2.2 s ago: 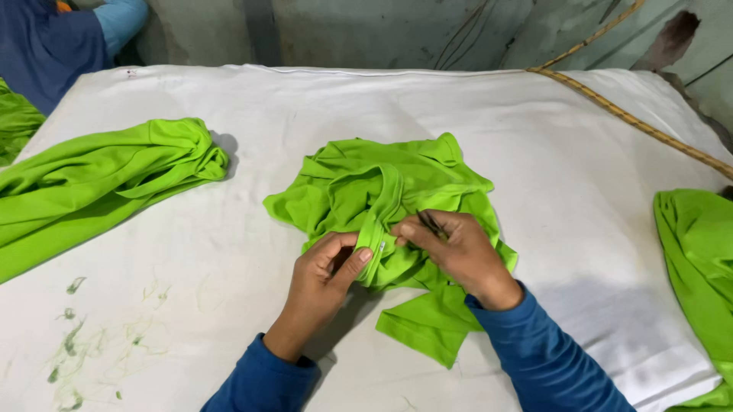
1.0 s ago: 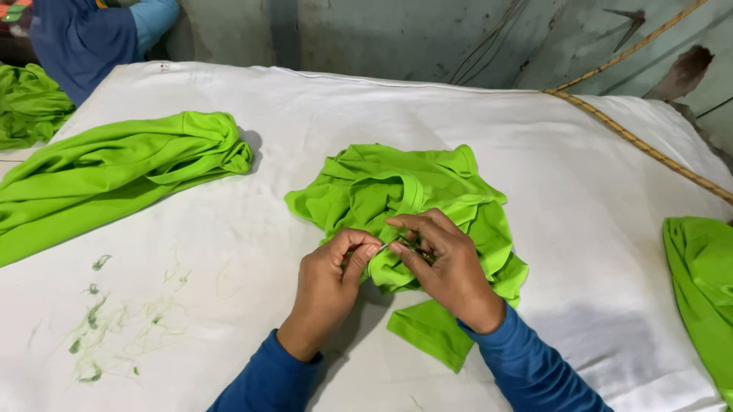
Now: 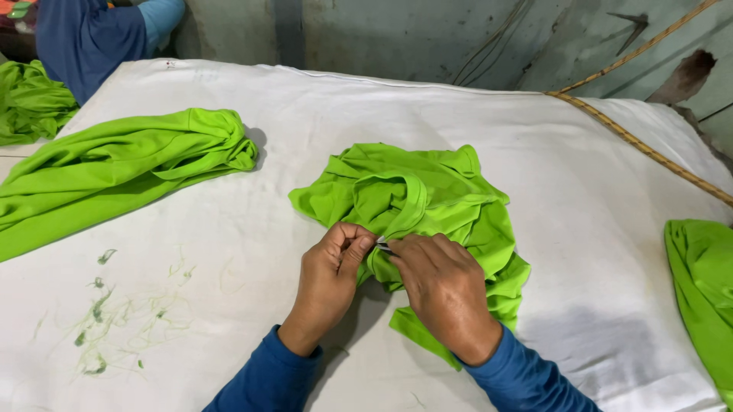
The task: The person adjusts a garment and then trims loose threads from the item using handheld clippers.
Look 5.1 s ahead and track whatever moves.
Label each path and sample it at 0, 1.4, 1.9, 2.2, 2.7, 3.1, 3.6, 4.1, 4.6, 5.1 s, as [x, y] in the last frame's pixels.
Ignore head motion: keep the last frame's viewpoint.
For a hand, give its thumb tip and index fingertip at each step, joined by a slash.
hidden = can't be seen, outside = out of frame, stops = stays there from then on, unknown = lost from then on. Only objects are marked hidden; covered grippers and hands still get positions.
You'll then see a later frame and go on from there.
lime green buttoned shirt: [417, 225] [400, 229] [417, 230] [417, 232] [416, 229] stops
small thread clippers: [391, 248] [415, 258] [462, 304] [444, 279] [423, 246] [403, 271] [414, 261] [410, 260] [389, 267] [389, 271]
left hand: [366, 238]/[372, 242] [180, 273]/[165, 283] [352, 268]/[333, 255] [355, 279]/[350, 246] [358, 296]/[355, 246] [374, 267]/[370, 255] [372, 262]/[374, 257] [367, 262]/[367, 263] [365, 263]/[364, 263] [335, 251]/[336, 251]
right hand: [392, 254]/[390, 246] [403, 264]/[383, 216] [453, 315]/[432, 303] [412, 284]/[401, 273] [399, 247]/[399, 239] [390, 277]/[401, 262] [393, 268]/[395, 259] [395, 270]/[404, 240] [394, 272]/[392, 266] [391, 277]/[395, 276]

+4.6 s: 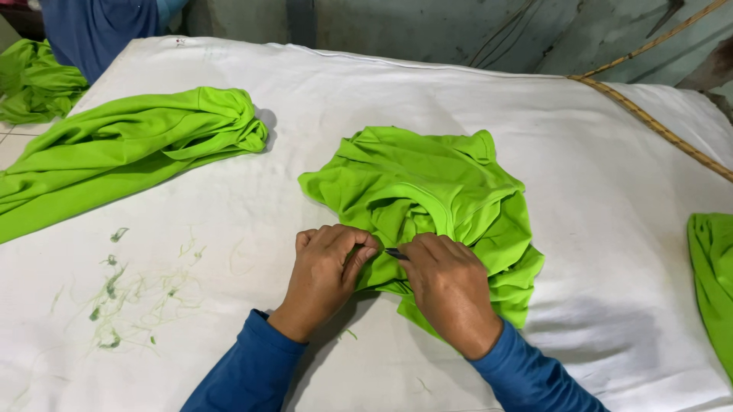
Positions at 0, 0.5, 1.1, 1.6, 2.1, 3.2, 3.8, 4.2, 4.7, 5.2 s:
lime green buttoned shirt: [426, 211] [430, 213] [420, 223] [426, 216] [432, 216] [429, 214] [416, 214] [402, 223] [426, 218] [435, 217]
small thread clippers: [397, 254] [396, 258] [397, 262] [397, 259] [406, 263] [385, 254] [383, 260] [383, 260] [392, 266] [379, 274]
left hand: [373, 249]/[372, 249] [342, 237]/[344, 236] [10, 324]/[9, 281] [277, 287]/[274, 281] [295, 247]/[293, 217] [362, 250]/[362, 251] [99, 329]/[106, 306] [335, 292]/[302, 264] [304, 283]/[303, 286] [323, 280]/[326, 281]
right hand: [402, 259]/[400, 253] [399, 264]/[403, 263] [390, 266]/[394, 258] [395, 269]/[396, 257] [400, 270]/[400, 255] [383, 258]/[383, 251] [380, 263]/[385, 258] [377, 269]/[381, 251] [381, 271]/[384, 251] [370, 282]/[374, 260]

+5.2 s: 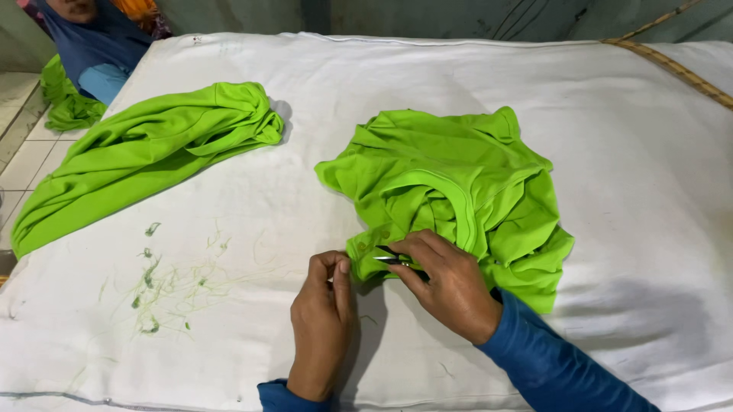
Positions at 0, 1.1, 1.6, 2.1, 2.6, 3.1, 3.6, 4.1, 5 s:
lime green buttoned shirt: [452, 199] [445, 200] [441, 201] [437, 203] [430, 204] [445, 197] [444, 197] [440, 199] [437, 198]
small thread clippers: [396, 259] [384, 267] [376, 269] [391, 269] [394, 263] [397, 275] [394, 273] [387, 253] [377, 253]
left hand: [342, 267]/[345, 267] [343, 271]/[352, 270] [342, 272]/[350, 272] [195, 278]/[189, 282] [123, 266]/[90, 287] [375, 269]/[370, 234] [364, 249]/[361, 248] [348, 243]/[352, 251] [355, 247]/[355, 252]
right hand: [388, 267]/[391, 245] [381, 272]/[380, 261] [375, 278]/[375, 265] [383, 275]/[384, 270] [386, 280]/[385, 261] [391, 285]/[389, 268] [390, 286]/[389, 267] [384, 260]/[380, 250] [374, 260]/[374, 253]

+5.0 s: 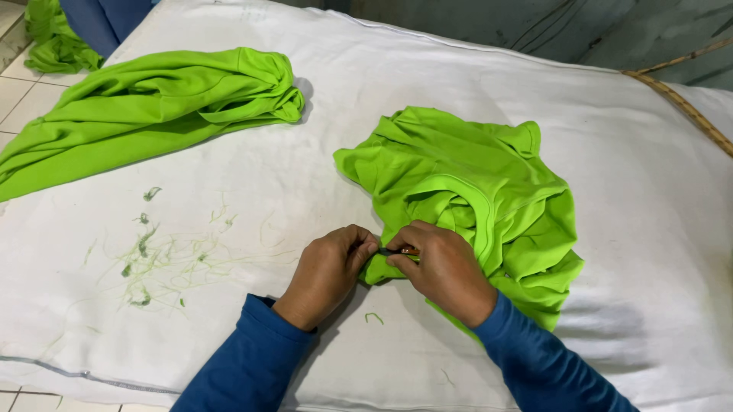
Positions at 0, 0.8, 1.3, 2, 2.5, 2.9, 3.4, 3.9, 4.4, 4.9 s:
lime green buttoned shirt: [465, 204] [452, 210] [467, 206] [475, 207] [473, 209] [472, 208] [459, 208] [457, 206] [473, 209] [484, 209]
small thread clippers: [395, 252] [420, 243] [425, 241] [415, 249] [393, 254] [400, 256] [422, 231] [445, 237] [470, 304] [513, 325]
left hand: [373, 242]/[371, 247] [350, 252]/[329, 258] [399, 265]/[391, 235] [361, 246]/[367, 239] [365, 245]/[369, 244] [341, 233]/[343, 234] [316, 256]/[308, 229] [368, 257]/[398, 242] [356, 263]/[365, 268] [434, 285]/[428, 253]
right hand: [391, 258]/[392, 251] [394, 247]/[386, 228] [404, 247]/[396, 236] [403, 261]/[410, 236] [388, 262]/[389, 248] [394, 259]/[389, 253] [404, 240]/[390, 210] [436, 244]/[423, 231] [483, 298]/[448, 279] [490, 322]/[466, 299]

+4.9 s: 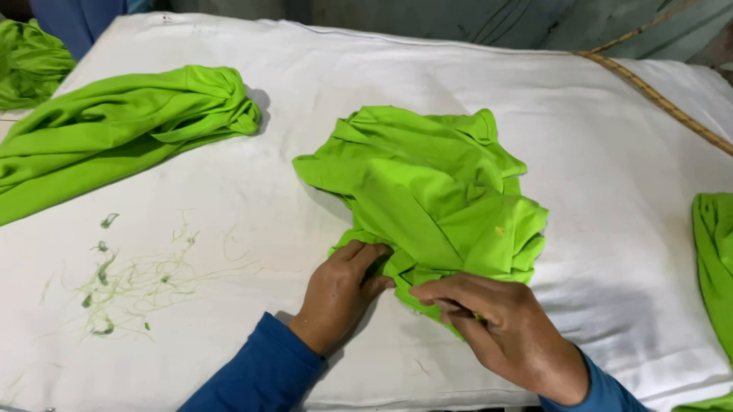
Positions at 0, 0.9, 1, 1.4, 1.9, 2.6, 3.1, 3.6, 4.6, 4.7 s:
small thread clippers: [460, 311] [433, 249] [438, 251] [464, 223] [430, 265] [446, 260] [444, 259] [445, 262] [426, 272] [425, 270]
left hand: [395, 281]/[386, 250] [378, 267]/[380, 269] [376, 267]/[379, 270] [382, 267]/[382, 271] [383, 275]/[383, 279] [398, 277]/[401, 253] [413, 273]/[413, 273] [371, 264]/[375, 267] [398, 264]/[390, 267] [395, 263]/[389, 266]
right hand: [440, 311]/[414, 292] [413, 260]/[421, 225] [431, 257]/[423, 228] [442, 243]/[458, 203] [425, 271]/[428, 261] [436, 269]/[440, 255] [435, 263]/[437, 247] [437, 266]/[437, 250] [423, 279]/[422, 266] [424, 277]/[422, 265]

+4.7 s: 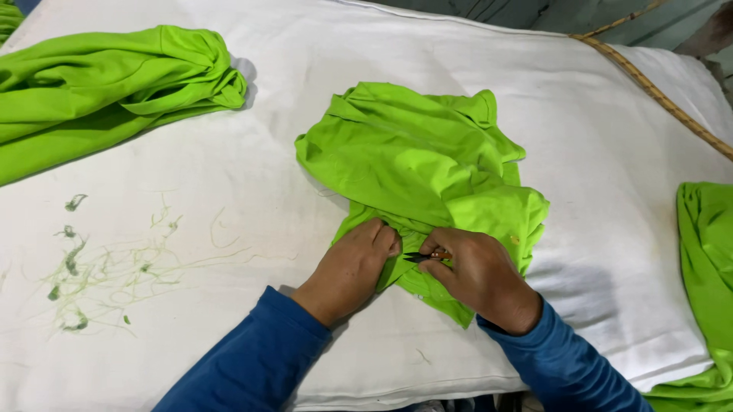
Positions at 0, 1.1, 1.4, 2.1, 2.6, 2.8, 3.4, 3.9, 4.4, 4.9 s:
small thread clippers: [427, 256] [423, 253] [427, 254] [428, 258] [404, 269] [390, 274] [374, 274] [408, 261] [410, 259] [402, 261]
left hand: [398, 249]/[391, 252] outside [254, 266]/[249, 254] [358, 279]/[345, 269] [352, 281]/[356, 281] [358, 284]/[358, 281] [357, 290]/[355, 287] [93, 301]/[78, 278] [348, 291]/[350, 277] [354, 278]/[350, 279]
right hand: [426, 264]/[424, 252] [421, 268]/[419, 251] [417, 268]/[418, 249] [419, 270]/[421, 254] [391, 277]/[394, 255] [388, 282]/[388, 264] [383, 280]/[379, 272] [394, 275]/[397, 251] [393, 269]/[395, 249] [391, 272]/[391, 251]

